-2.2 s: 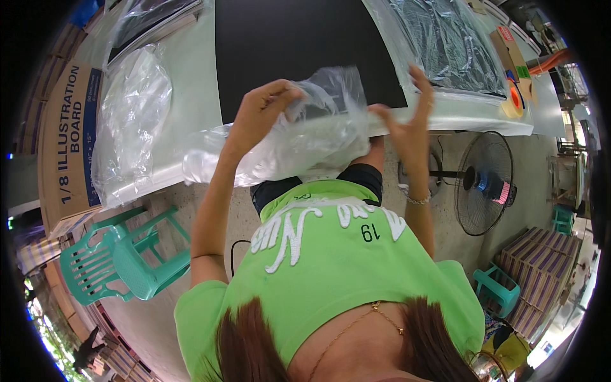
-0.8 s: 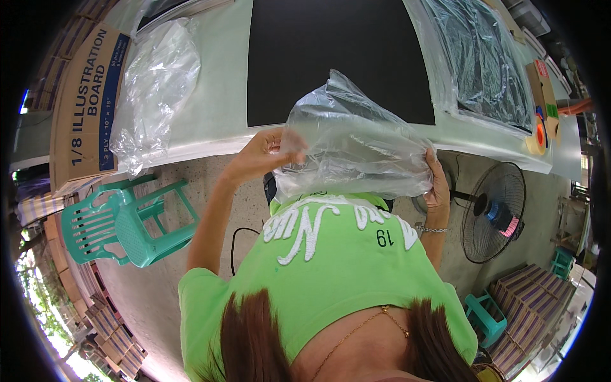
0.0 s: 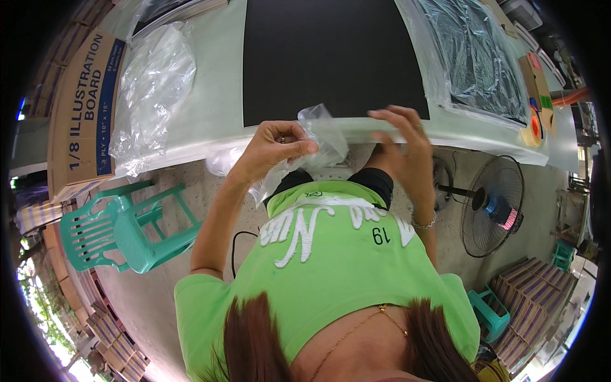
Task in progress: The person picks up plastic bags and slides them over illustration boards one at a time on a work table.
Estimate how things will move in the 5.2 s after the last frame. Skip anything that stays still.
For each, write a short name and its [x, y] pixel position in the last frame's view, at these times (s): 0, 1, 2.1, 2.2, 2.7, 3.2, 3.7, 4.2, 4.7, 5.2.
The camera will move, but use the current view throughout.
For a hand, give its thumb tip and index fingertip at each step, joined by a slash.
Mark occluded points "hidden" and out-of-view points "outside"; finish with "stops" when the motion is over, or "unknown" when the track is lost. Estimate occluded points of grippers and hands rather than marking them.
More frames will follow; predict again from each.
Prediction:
clear plastic bag: [291, 158] [294, 131] [277, 147] [247, 154] [378, 131] [286, 113] [335, 145] [341, 138] [340, 134] [334, 95]
black and white illustration board: [331, 53] [331, 53] [331, 53] [331, 53] [331, 53] [331, 53] [331, 53] [331, 53] [329, 40] [327, 18]
left hand: [312, 148]/[307, 146] [222, 120]/[231, 121] [189, 90]/[236, 72] [168, 79]/[209, 56] [246, 151]/[265, 144] [120, 114]/[143, 77] [227, 151]/[233, 134] [250, 149]/[240, 110] [252, 144]/[248, 108] [210, 80]/[216, 55]
right hand: [381, 133]/[378, 115] [415, 94]/[410, 92] [379, 126]/[344, 142] [375, 150]/[341, 162] [516, 116]/[491, 67] [432, 183]/[398, 170] [440, 157]/[442, 133] [436, 145]/[432, 109] [436, 142]/[432, 106] [466, 133]/[464, 98]

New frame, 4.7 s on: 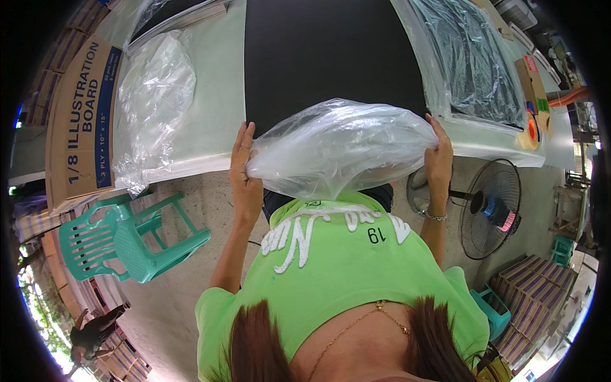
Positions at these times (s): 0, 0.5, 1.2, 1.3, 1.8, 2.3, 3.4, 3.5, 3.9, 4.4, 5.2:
clear plastic bag: [342, 148] [338, 113] hidden hidden hidden hidden hidden hidden outside outside [331, 103]
black and white illustration board: [331, 55] [337, 32] outside outside outside outside outside outside outside [335, 9] [354, 107]
left hand: [255, 160]/[251, 124] [214, 99]/[220, 75] unknown
right hand: [435, 151]/[431, 116] [464, 143]/[462, 108] unknown

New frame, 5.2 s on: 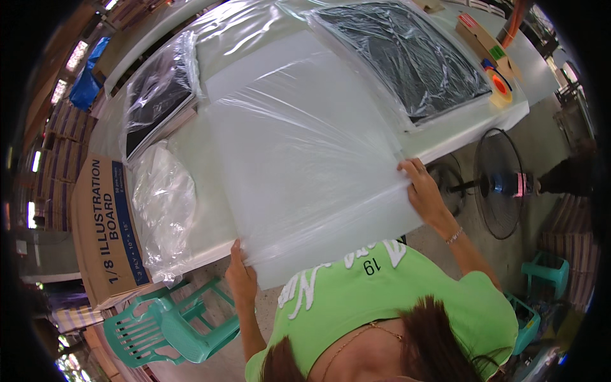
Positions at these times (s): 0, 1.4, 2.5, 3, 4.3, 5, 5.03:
clear plastic bag: [305, 167] [330, 148] [409, 50] [407, 53] [381, 53] stops
black and white illustration board: [305, 177] [330, 148] [409, 50] [407, 53] [381, 53] stops
left hand: [243, 265]/[237, 238] [243, 276]/[233, 255] [386, 100]/[370, 87] [402, 117]/[382, 99] [179, 221]/[171, 216] [171, 225]/[164, 219] [169, 225]/[162, 220]
right hand: [415, 184]/[404, 169] [426, 207]/[422, 190] [476, 87]/[484, 83] [440, 91]/[450, 83] [220, 287]/[207, 289] [187, 230]/[169, 212] [187, 228]/[169, 210]

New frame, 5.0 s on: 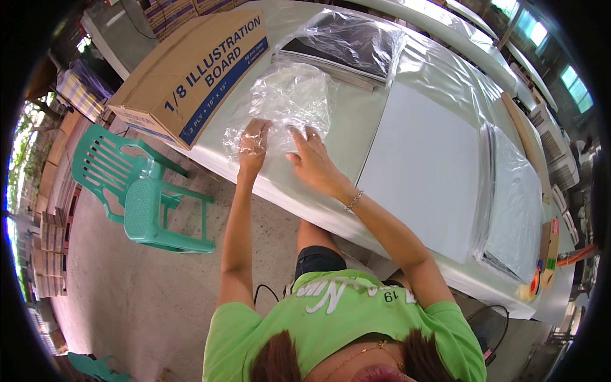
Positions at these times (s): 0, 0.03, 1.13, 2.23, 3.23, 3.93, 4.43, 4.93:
clear plastic bag: hidden hidden hidden hidden [280, 121] [320, 181] [368, 255] [368, 275]
left hand: [271, 134]/[271, 123] [271, 132]/[271, 122] [273, 133]/[270, 128] [278, 146]/[278, 132] [296, 140]/[288, 127] [288, 132]/[281, 119] [347, 211]/[349, 191] [357, 289]/[361, 277]
right hand: [290, 155]/[294, 127] [292, 154]/[295, 126] [289, 136]/[284, 117] [287, 122]/[278, 112] [289, 146]/[288, 139] [358, 245]/[356, 243] [435, 258]/[430, 259] [421, 250]/[416, 249]

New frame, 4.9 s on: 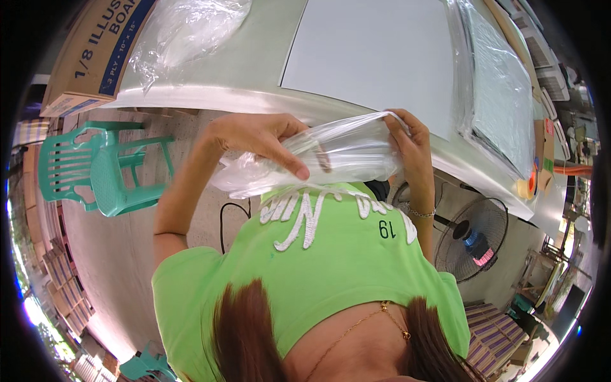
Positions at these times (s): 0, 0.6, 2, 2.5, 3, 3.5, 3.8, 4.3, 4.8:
clear plastic bag: [320, 158] [322, 121] [275, 111] [347, 111] [337, 125] [380, 118] [312, 91] [389, 120] [328, 94]
left hand: [302, 176]/[312, 161] [259, 76]/[269, 83] [382, 107]/[373, 109] [322, 67]/[319, 73] [382, 108]/[390, 94] [284, 52]/[307, 79] [210, 13]/[247, 12] [212, 46]/[241, 37] [168, 5]/outside
right hand: [388, 119]/[381, 119] [414, 138]/[407, 140] [383, 119]/[386, 94] [464, 109]/[461, 101] [437, 85]/[425, 84] [479, 122]/[461, 101] [411, 142]/[382, 139] [467, 134]/[470, 120] [416, 159]/[380, 158]

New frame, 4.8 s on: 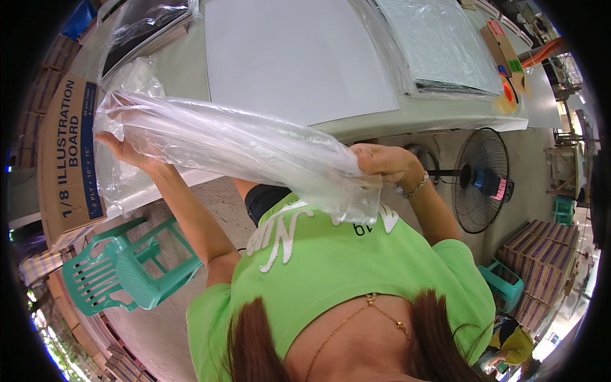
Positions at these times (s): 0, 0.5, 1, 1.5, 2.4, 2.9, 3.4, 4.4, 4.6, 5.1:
clear plastic bag: [248, 148] [333, 135] [316, 150] [316, 146] [288, 105] hidden hidden hidden hidden outside
black and white illustration board: [291, 55] [291, 55] [291, 55] [279, 61] [251, 46] outside outside outside outside outside
left hand: [98, 141]/[108, 113] [185, 158]/[193, 135] [223, 179]/[214, 140] [230, 179]/[214, 138] [153, 125]/[150, 111] unknown
right hand: [359, 156]/[330, 169] [457, 134]/[438, 117] [415, 131]/[413, 112] [402, 119]/[400, 96] [443, 84]/[439, 65] unknown

